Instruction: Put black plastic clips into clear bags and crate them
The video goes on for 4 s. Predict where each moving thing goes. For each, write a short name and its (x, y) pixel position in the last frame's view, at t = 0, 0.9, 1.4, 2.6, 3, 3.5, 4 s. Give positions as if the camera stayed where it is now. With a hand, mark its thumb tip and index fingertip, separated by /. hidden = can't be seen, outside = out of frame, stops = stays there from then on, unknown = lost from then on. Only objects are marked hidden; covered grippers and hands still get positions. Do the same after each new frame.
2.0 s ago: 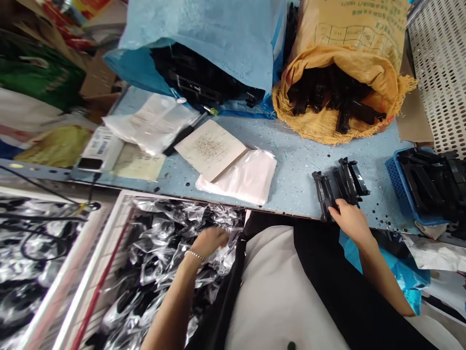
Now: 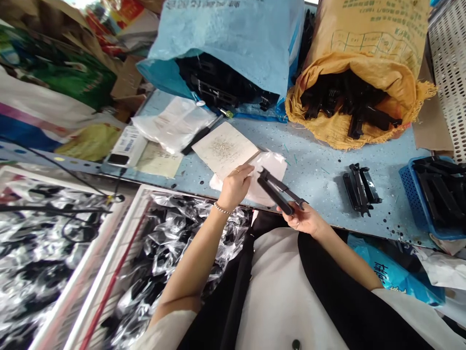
black plastic clips: (280, 193) (206, 263) hidden hidden hidden hidden hidden
small clear plastic bag: (258, 178) (209, 259) hidden hidden hidden hidden hidden
black plastic clips: (355, 190) (355, 190) (324, 191) (276, 190) (286, 180) hidden hidden
small clear plastic bag: hidden hidden hidden (259, 181) (282, 173) hidden hidden
black plastic clips: (369, 186) (369, 186) (369, 186) (369, 186) (369, 186) (369, 186) (343, 183)
left hand: (248, 177)/(256, 170) (219, 257)/(223, 261) unknown
right hand: (284, 202)/(281, 204) (322, 203)/(318, 195) (333, 197)/(322, 192) (284, 203)/(275, 201) (288, 198)/(289, 192) (337, 190)/(335, 181) (346, 196)/(341, 194)

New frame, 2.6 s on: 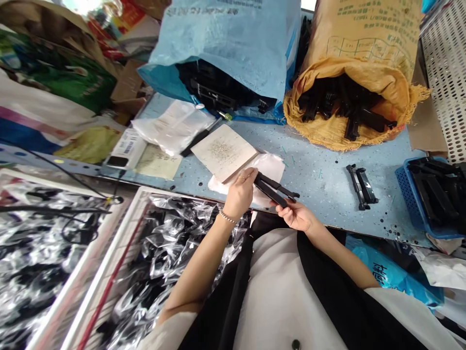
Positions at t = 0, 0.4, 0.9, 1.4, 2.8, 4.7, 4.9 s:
black plastic clips: (275, 191) (284, 180) hidden hidden hidden hidden hidden
small clear plastic bag: (257, 181) (280, 173) hidden hidden hidden hidden hidden
black plastic clips: (362, 187) (362, 187) (362, 187) (340, 183) (287, 189) hidden hidden
black plastic clip: hidden hidden hidden hidden hidden (349, 131) (313, 156)
left hand: (251, 182)/(261, 171) (281, 213)/(298, 199) unknown
right hand: (282, 203)/(273, 201) (287, 198)/(287, 192) (334, 190)/(332, 181) (343, 196)/(339, 194) (291, 206)/(289, 203) (356, 129)/(347, 134) (321, 182)/(320, 166)

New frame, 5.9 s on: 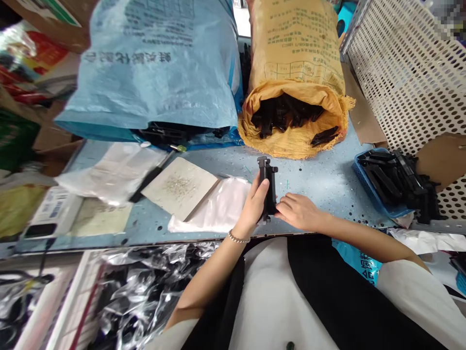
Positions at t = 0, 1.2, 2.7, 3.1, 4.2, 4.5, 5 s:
black plastic clip: (267, 188) (305, 205) stops
black plastic clip: hidden (279, 192) (296, 207) (296, 207) (296, 207) (296, 207) hidden
black plastic clip: hidden hidden hidden (263, 174) (285, 195) (285, 195) hidden
black plastic clip: hidden hidden hidden hidden hidden (287, 120) (263, 171)
left hand: (266, 183)/(267, 169) (285, 187)/(283, 190) (270, 189)/(267, 179) (269, 168)/(270, 177) unknown
right hand: (273, 215)/(281, 216) (291, 182)/(289, 174) unknown

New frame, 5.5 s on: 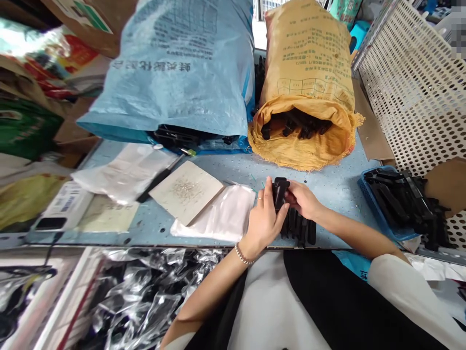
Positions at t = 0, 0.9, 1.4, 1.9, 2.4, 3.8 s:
black plastic clip: (280, 197) (260, 200) (259, 207) (259, 203) (272, 211) hidden
left hand: (285, 203)/(267, 177) (265, 187)/(265, 185) (271, 219)/(252, 187) (260, 201)/(257, 187) (274, 203)/(266, 187) (285, 204)/(273, 181)
right hand: (286, 179)/(286, 194) (270, 232)/(278, 222) (272, 221)/(275, 233) (282, 210)/(284, 218) (301, 202)/(300, 192) (286, 193)/(288, 191)

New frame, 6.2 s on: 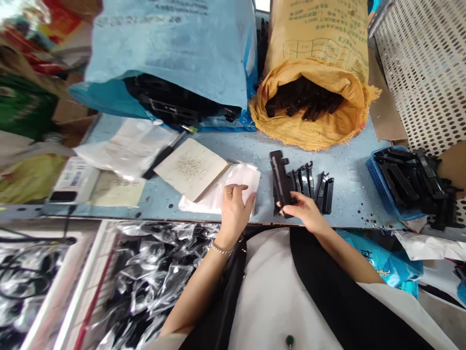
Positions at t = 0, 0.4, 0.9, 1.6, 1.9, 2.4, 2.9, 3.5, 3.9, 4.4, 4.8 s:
black plastic clips: (281, 182) (287, 185) (269, 188) (252, 202) (248, 199) (198, 263) hidden hidden hidden hidden hidden
small clear plastic bag: (240, 187) (239, 189) (237, 189) (229, 190) (235, 189) (192, 249) hidden hidden hidden hidden hidden
black plastic clips: hidden hidden hidden (276, 189) (276, 189) (276, 189) (274, 191) (268, 200) (262, 198) (256, 207) (249, 206)
left hand: (254, 192)/(251, 186) (243, 191)/(238, 195) (239, 191)/(232, 190) (218, 192)/(229, 189) (235, 207)/(246, 191) (202, 265)/(210, 246) (205, 252)/(208, 256) (242, 196)/(232, 202) (237, 199)/(231, 202) (216, 199)/(221, 198) (225, 207)/(231, 187)
right hand: (280, 209)/(280, 200) (288, 207)/(284, 202) (282, 203)/(268, 211) (266, 208)/(251, 224) (256, 199)/(249, 212) (251, 230)/(246, 214) (283, 201)/(284, 195) (280, 211)/(277, 210) (273, 210)/(267, 207) (266, 216)/(266, 213) (259, 217)/(254, 217)

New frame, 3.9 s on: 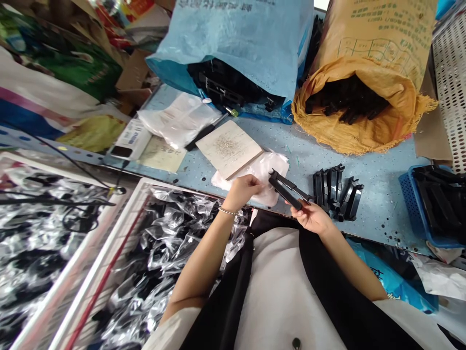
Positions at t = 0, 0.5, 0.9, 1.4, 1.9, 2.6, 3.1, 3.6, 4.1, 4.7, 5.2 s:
black plastic clips: (289, 191) (281, 198) (277, 195) (220, 247) hidden hidden hidden hidden hidden hidden hidden
small clear plastic bag: (265, 181) (259, 180) (259, 181) (225, 242) hidden hidden hidden hidden hidden hidden hidden
black plastic clips: (320, 189) (320, 189) (320, 189) (320, 189) (314, 201) (294, 188) (284, 186) (214, 255) hidden hidden hidden
small clear plastic bag: hidden hidden hidden hidden (262, 179) (265, 180) (275, 178) (217, 252) hidden hidden hidden
black plastic clips: (334, 186) (334, 186) (334, 186) (334, 186) (334, 186) (334, 186) (334, 186) (334, 186) (313, 192) (305, 187) (281, 195)
left hand: (266, 186)/(260, 188) (248, 182)/(252, 182) (255, 191)/(264, 173) (235, 244)/(243, 231) unknown
right hand: (297, 204)/(290, 200) (289, 209)/(288, 206) (283, 208)/(278, 206) (303, 198)/(294, 191) (318, 185)/(308, 186) (296, 201)/(292, 205) (285, 195)/(286, 198) (320, 189)/(306, 183) (324, 188)/(319, 185) (302, 200)/(300, 203) (284, 204)/(275, 205)

